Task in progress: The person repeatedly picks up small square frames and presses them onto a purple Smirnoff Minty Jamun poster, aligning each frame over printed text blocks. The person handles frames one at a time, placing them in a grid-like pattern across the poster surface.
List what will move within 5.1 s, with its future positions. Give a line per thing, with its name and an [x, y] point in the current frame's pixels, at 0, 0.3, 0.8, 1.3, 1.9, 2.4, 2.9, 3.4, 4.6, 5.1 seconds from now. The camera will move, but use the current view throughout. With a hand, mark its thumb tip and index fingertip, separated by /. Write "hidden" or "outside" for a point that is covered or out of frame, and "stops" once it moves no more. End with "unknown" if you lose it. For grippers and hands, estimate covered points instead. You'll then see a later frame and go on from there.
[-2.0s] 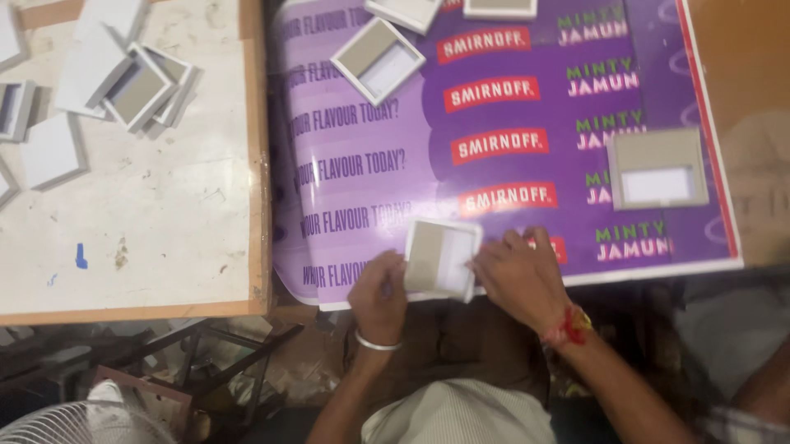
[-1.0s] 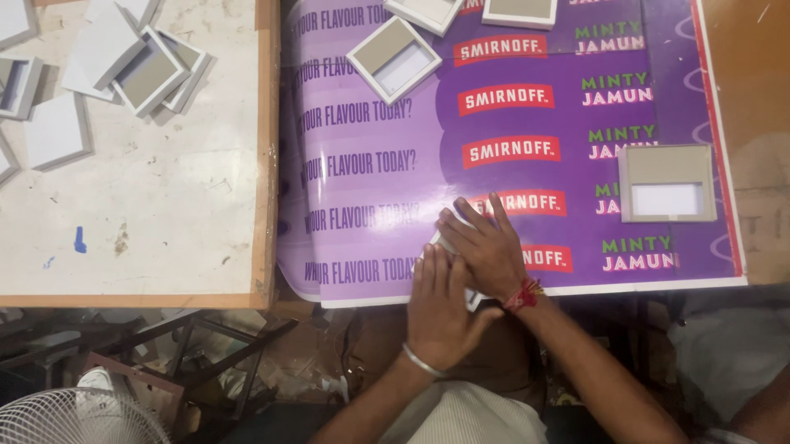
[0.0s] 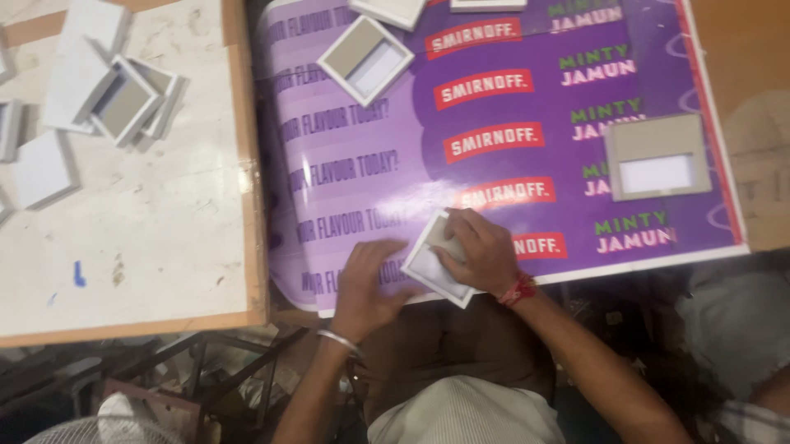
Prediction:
white square box frame with grey panel: [444, 258] [466, 260] [504, 58] [525, 44] stops
white square box frame with grey panel: [658, 157] [658, 157] [642, 140] [478, 247] [490, 270] [480, 273] [478, 278] [476, 275] [450, 255] [468, 259]
left hand: [420, 296]/[401, 253] [450, 307]/[480, 246] [499, 160]/[497, 67] [468, 236]/[463, 206] [486, 279]/[465, 238] [494, 315]/[465, 256] [447, 260]/[436, 224] [440, 262]/[448, 239] [414, 243]/[387, 203] [432, 254]/[401, 204]
right hand: [438, 250]/[452, 235] [485, 248]/[492, 237] [579, 164]/[674, 106] [482, 241]/[506, 195] [482, 233]/[474, 217] [489, 253]/[479, 221] [488, 255]/[477, 226] [487, 256]/[476, 225] [488, 284]/[496, 264] [496, 246]/[427, 218]

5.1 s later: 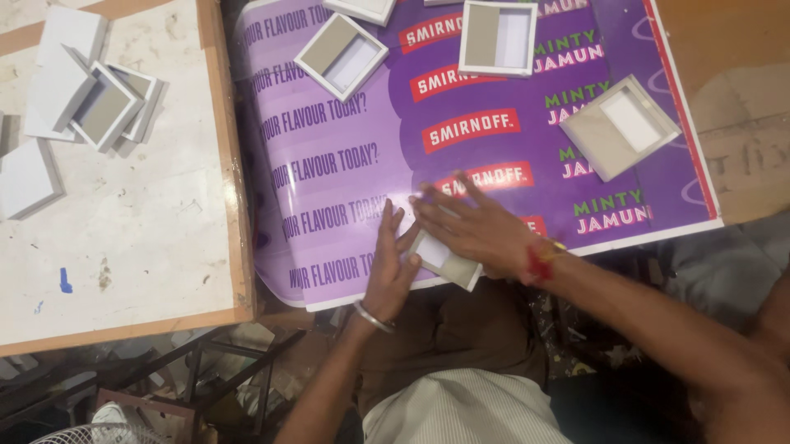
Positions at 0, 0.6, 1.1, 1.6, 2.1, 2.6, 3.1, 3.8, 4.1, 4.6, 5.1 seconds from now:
white square box frame with grey panel: [449, 250] [445, 257] [442, 254] [427, 257] [444, 269] [446, 273] [446, 273] [435, 226] [425, 260] [423, 263] [417, 260]
left hand: [415, 248]/[384, 203] [434, 272]/[395, 223] [422, 232]/[417, 210] [440, 299]/[389, 244] [434, 255]/[414, 208] [430, 287]/[394, 246] [487, 312]/[440, 241] [435, 319]/[417, 293] [428, 257]/[393, 215] [430, 284]/[377, 233] [380, 254]/[350, 231]
right hand: [479, 237]/[408, 213] [450, 249]/[423, 222] [479, 258]/[425, 226] [431, 290]/[439, 225] [444, 240]/[420, 225] [449, 238]/[440, 234] [444, 244]/[445, 231] [465, 229]/[466, 218] [455, 298]/[442, 253] [467, 291]/[395, 234] [455, 286]/[397, 239]

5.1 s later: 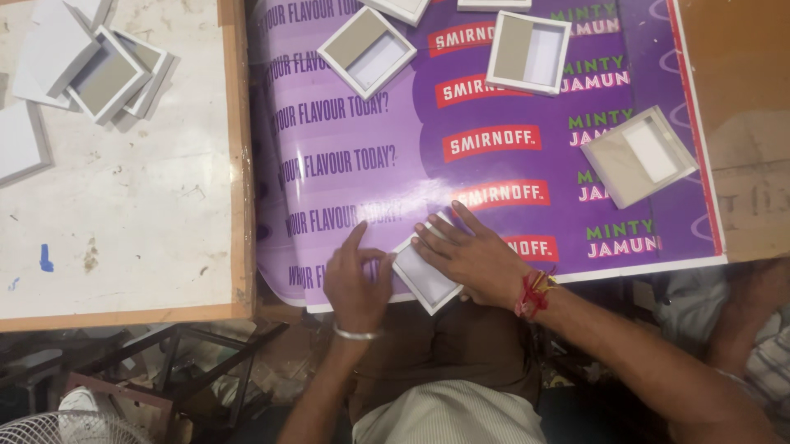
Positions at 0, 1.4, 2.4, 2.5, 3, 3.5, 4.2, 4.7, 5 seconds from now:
white square box frame with grey panel: [432, 265] [435, 268] [441, 269] [454, 238] hidden hidden hidden hidden hidden
square box frame with glossy beige panel: [639, 157] [639, 157] [639, 157] [639, 157] [531, 203] [465, 260] stops
left hand: [395, 256]/[367, 229] [387, 279]/[391, 261] [455, 311]/[444, 229] [447, 278]/[442, 190] [473, 287]/[450, 220] [442, 292]/[434, 244] [421, 277]/[427, 263] [423, 278]/[449, 253] [448, 289]/[449, 265]
right hand: [466, 295]/[414, 242] [465, 283]/[407, 251] [462, 326]/[444, 276] [505, 292]/[514, 245] [508, 247]/[521, 208] [463, 304]/[453, 267] [485, 297]/[456, 263] [483, 301]/[459, 263] [481, 302]/[461, 269]

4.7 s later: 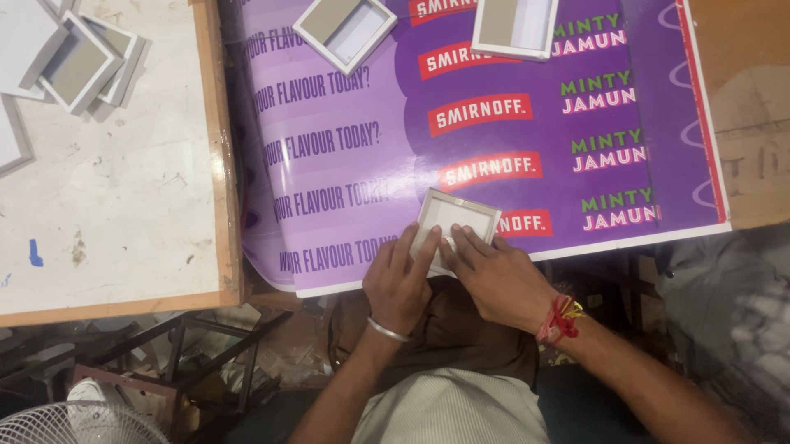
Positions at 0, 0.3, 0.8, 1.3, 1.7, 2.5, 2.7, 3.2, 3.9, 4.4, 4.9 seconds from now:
square box frame with glossy beige panel: [454, 233] [455, 233] [451, 235] [445, 242] [447, 248] [446, 242] [451, 243] [445, 247] [433, 225] [437, 230] [437, 236]
left hand: [411, 257]/[436, 230] [438, 267]/[436, 242] [438, 266]/[423, 252] [435, 260]/[408, 198] [429, 302]/[462, 198] [429, 267]/[437, 194] [431, 273]/[444, 199] [442, 293]/[437, 267] [415, 217]/[403, 162] [421, 218]/[422, 180] [441, 245]/[440, 184]
right hand: [474, 278]/[448, 241] [472, 279]/[451, 246] [479, 270]/[444, 239] [459, 273]/[437, 241] [476, 290]/[441, 204] [471, 274]/[427, 207] [470, 268]/[425, 207] [460, 283]/[441, 213] [454, 214]/[449, 168] [425, 295]/[440, 200] [435, 278]/[441, 211]

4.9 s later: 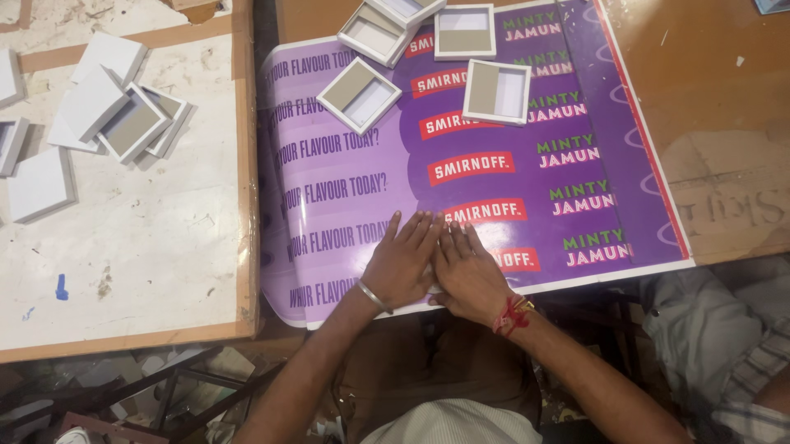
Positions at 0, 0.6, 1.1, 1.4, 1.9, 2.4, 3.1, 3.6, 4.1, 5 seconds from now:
square box frame with glossy beige panel: [434, 259] [442, 262] [438, 257] [437, 247] [450, 255] [453, 254] [454, 248] [449, 247] [451, 252] [450, 254]
left hand: [438, 269]/[437, 214] [456, 313]/[436, 230] [443, 322]/[416, 293] [444, 298]/[399, 257] [456, 279]/[419, 206] [461, 305]/[457, 221] [475, 289]/[451, 216] [407, 231]/[400, 219] [422, 223]/[412, 231] [427, 251]/[418, 228]
right hand: [434, 302]/[438, 240] [440, 302]/[433, 242] [431, 290]/[446, 238] [454, 271]/[453, 243] [468, 301]/[445, 271] [472, 297]/[451, 224] [462, 283]/[452, 225] [466, 292]/[448, 228] [466, 294]/[446, 241] [468, 291]/[447, 242]

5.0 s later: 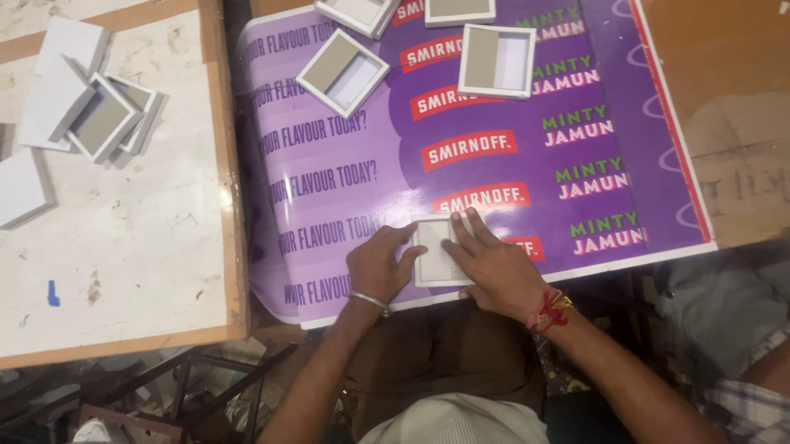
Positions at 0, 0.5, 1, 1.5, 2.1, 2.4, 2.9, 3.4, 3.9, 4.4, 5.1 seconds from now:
square box frame with glossy beige panel: [448, 252] [449, 250] [449, 250] [445, 270] [449, 283] [450, 275] outside outside hidden hidden hidden
grey square box frame: hidden hidden hidden hidden [571, 161] [571, 161] [571, 161] [536, 199] [438, 256] [429, 264] [420, 262]
left hand: [423, 251]/[413, 226] [426, 250]/[419, 209] [452, 258]/[422, 209] [413, 245]/[408, 238] [417, 267]/[414, 251] [393, 244]/[392, 231] [381, 230]/[381, 232] [383, 231]/[383, 232] [395, 237]/[387, 217] [422, 281]/[400, 228] [445, 284]/[392, 236]
right hand: [468, 291]/[444, 240] [468, 294]/[443, 243] [464, 292]/[442, 243] [464, 309]/[441, 262] [440, 326]/[443, 266] [456, 317]/[444, 260] [411, 202]/[413, 114] [507, 242]/[509, 225] [449, 289]/[445, 263] [438, 250]/[402, 218] [435, 285]/[406, 229]

